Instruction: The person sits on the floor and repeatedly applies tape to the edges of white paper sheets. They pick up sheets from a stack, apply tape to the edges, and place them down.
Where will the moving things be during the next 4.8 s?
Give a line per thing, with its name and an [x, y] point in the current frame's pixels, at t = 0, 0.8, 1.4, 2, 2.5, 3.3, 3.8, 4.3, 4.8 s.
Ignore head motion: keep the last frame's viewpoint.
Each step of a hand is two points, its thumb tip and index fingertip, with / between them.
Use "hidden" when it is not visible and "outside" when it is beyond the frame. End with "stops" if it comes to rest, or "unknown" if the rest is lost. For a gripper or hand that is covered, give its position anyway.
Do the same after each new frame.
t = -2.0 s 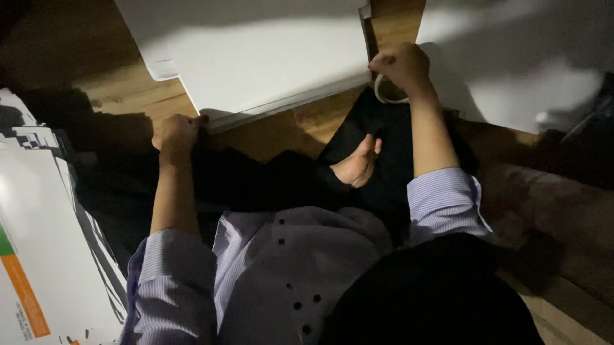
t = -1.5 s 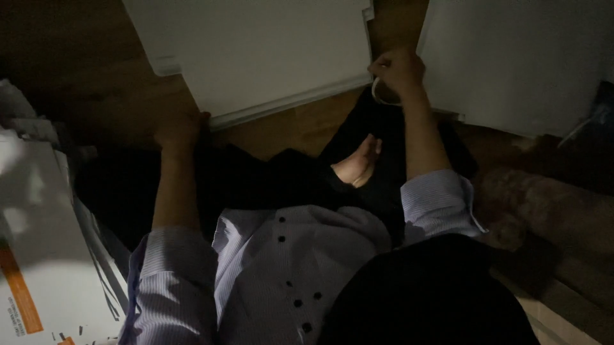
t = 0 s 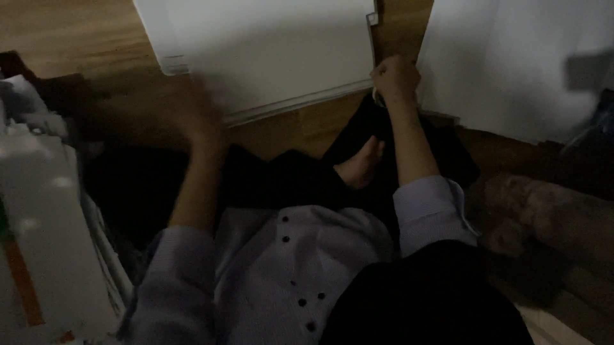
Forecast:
roll of white tape: [380, 97] [388, 91] [419, 81] [402, 92] [404, 111] [369, 114] [374, 119] [354, 114] [372, 110]
white die-cut sheet with printed side: [278, 50] [278, 50] [278, 50] [278, 50] [274, 24] [271, 36] [271, 36] [271, 36] [283, 32]
left hand: [205, 99]/[193, 81] [342, 112]/[350, 79] [363, 83]/[374, 67] [305, 93]/[314, 69] [311, 83]/[319, 76] [296, 132]/[299, 96] [286, 128]/[275, 93] [241, 124]/[197, 113] [231, 109]/[224, 113]
right hand: [372, 71]/[374, 75] [376, 72]/[376, 71] [378, 69]/[377, 70] [408, 63]/[444, 41] [345, 101]/[349, 62] [324, 118]/[309, 95] [328, 122]/[330, 80] [346, 87]/[371, 68] [321, 100]/[335, 76]

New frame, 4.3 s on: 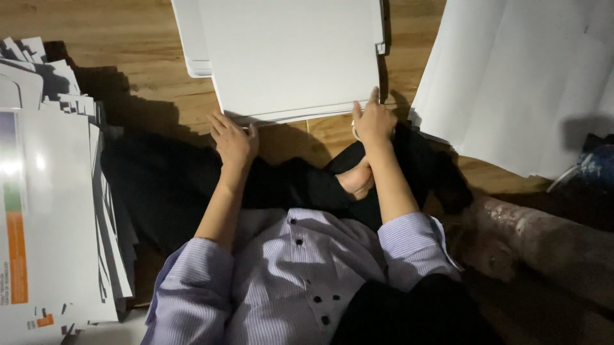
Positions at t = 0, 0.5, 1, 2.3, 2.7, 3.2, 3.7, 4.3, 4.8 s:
roll of white tape: [359, 129] [376, 127] hidden [271, 128] [256, 135] [252, 134] [253, 133] [248, 130] [391, 97]
white die-cut sheet with printed side: [293, 54] [303, 50] [285, 39] hidden [53, 204] stops
left hand: [254, 128]/[215, 114] [247, 113]/[240, 116] [212, 99]/[235, 89] unknown
right hand: [354, 104]/[378, 90] [330, 113]/[345, 93] [299, 92]/[299, 91] [256, 109]/[255, 106] [245, 112]/[241, 112] [242, 110]/[239, 111] [242, 98]/[247, 100] [242, 107]/[247, 92] [376, 85]/[378, 86]

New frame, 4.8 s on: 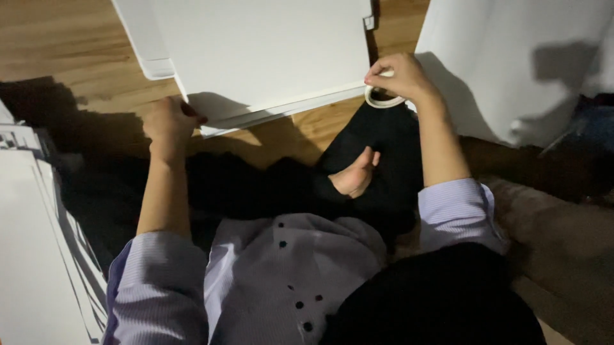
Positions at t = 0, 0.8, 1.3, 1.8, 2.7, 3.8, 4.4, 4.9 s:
roll of white tape: [384, 93] [385, 99] [384, 99] [381, 99] [379, 98] [391, 109] [359, 125] [361, 128]
white die-cut sheet with printed side: [267, 52] [267, 52] [267, 52] [267, 52] [267, 52] [267, 52] [267, 52] [257, 37]
left hand: [204, 122]/[191, 115] [206, 123]/[187, 115] [205, 124]/[191, 119] [210, 120]/[188, 108] [320, 135]/[308, 95] [221, 92]/[175, 91] [223, 105]/[184, 103] [205, 122]/[193, 121]
right hand: [367, 80]/[368, 80] [372, 77]/[371, 75] [372, 77]/[372, 76] [371, 76]/[369, 77] [375, 74]/[368, 77] [331, 83]/[360, 71] [309, 105]/[340, 83] [306, 114]/[339, 87]

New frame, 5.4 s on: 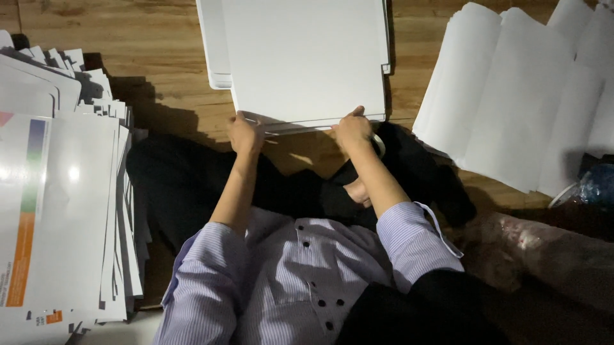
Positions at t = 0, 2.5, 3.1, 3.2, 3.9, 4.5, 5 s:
roll of white tape: [376, 146] [272, 141] [266, 144] [266, 145] [293, 138] [352, 120] [405, 114]
white die-cut sheet with printed side: [305, 59] hidden [62, 204] stops
right hand: [333, 127]/[363, 109] [256, 123]/[255, 126] [255, 123]/[255, 127] [255, 123]/[255, 127] [261, 120]/[260, 119] [334, 108]/[337, 107] [391, 107]/[391, 106]

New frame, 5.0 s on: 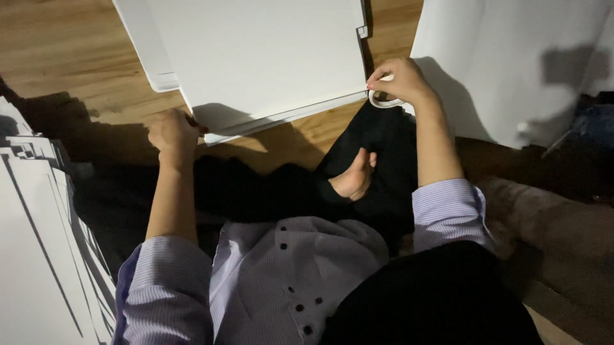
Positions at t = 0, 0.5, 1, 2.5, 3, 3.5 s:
roll of white tape: [386, 93] [382, 102] [379, 103] [399, 95] [399, 107] hidden
white die-cut sheet with printed side: [267, 56] [267, 56] [267, 56] [267, 56] [267, 56] [245, 26]
left hand: [205, 132]/[195, 127] [205, 133]/[192, 128] [205, 131]/[194, 128] [347, 110]/[360, 87] [309, 109]/[318, 87] [296, 114]/[282, 94]
right hand: [369, 86]/[369, 85] [365, 86]/[366, 85] [364, 84]/[365, 87] [360, 81]/[362, 82] [393, 71]/[424, 49] [326, 92]/[319, 86]

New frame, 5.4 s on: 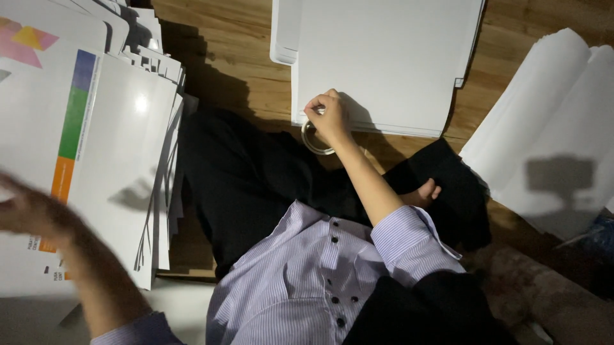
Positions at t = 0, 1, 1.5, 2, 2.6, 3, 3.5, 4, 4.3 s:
roll of white tape: [319, 136] [317, 132] [454, 143] [456, 138] [451, 135] [459, 142] [468, 151] [475, 156] [474, 146]
white die-cut sheet with printed side: [65, 153] [107, 158] stops
left hand: outside/[2, 186] [287, 105]/[285, 96] [289, 108]/[285, 97] [292, 106]/[290, 101] [287, 107]/[284, 99] [356, 113]/[342, 87] [326, 139]/[295, 106] [423, 155]/[443, 127] [426, 139]/[440, 122]
right hand: [307, 108]/[308, 110] [325, 105]/[324, 104] [440, 135]/[442, 132] [448, 125]/[448, 124] [451, 125]/[448, 123] [446, 124]/[445, 122] [445, 121]/[443, 119] [451, 121]/[448, 120] [446, 126]/[444, 123]

